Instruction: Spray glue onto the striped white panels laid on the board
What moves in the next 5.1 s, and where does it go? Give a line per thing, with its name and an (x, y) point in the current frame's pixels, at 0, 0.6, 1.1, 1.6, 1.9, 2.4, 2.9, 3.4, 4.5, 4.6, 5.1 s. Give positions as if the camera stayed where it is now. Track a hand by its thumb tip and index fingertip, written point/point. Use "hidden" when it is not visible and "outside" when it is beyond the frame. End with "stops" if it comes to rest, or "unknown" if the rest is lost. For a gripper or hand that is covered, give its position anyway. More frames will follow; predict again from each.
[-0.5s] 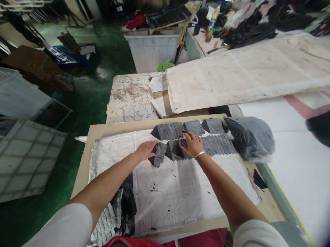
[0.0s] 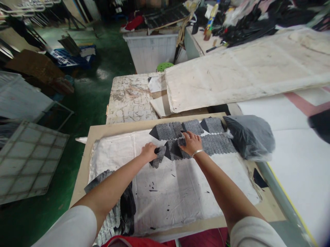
small stack of grey fabric triangles: (159, 155) (177, 150) (177, 151) (171, 149) (170, 149) (168, 152) (171, 153) (167, 153) (171, 154) stops
left hand: (156, 155)/(156, 152) (177, 151)/(174, 142) (175, 149)/(175, 138) (170, 149)/(162, 134) (169, 149)/(163, 139) (165, 153)/(163, 153) (171, 152)/(167, 150) (167, 141)/(161, 142) (158, 131)/(161, 120) (159, 131)/(163, 120) (150, 131)/(152, 132)
right hand: (182, 145)/(183, 133) (184, 146)/(188, 132) (180, 150)/(179, 146) (173, 151)/(176, 153) (174, 153)/(178, 150) (173, 162)/(175, 158) (179, 159)/(176, 155) (166, 164)/(167, 163) (172, 127)/(174, 125) (170, 129)/(172, 128) (174, 124)/(175, 126)

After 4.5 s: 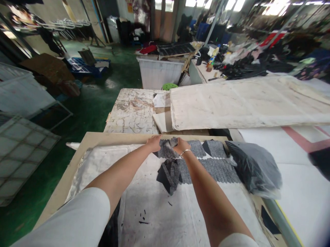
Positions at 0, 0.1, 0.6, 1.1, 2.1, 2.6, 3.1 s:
small stack of grey fabric triangles: (169, 175) (169, 175) (169, 175) (167, 175) (165, 175) (158, 175) (157, 181)
wide stack of grey fabric triangles: (168, 148) (166, 148) (163, 147) (159, 167) (131, 179) (141, 185) (140, 189)
left hand: (158, 147)/(162, 135) (159, 147)/(164, 136) (150, 147)/(152, 148) (153, 162)/(157, 158) (134, 176)/(147, 169) (141, 180)/(144, 178) (143, 184)/(145, 182)

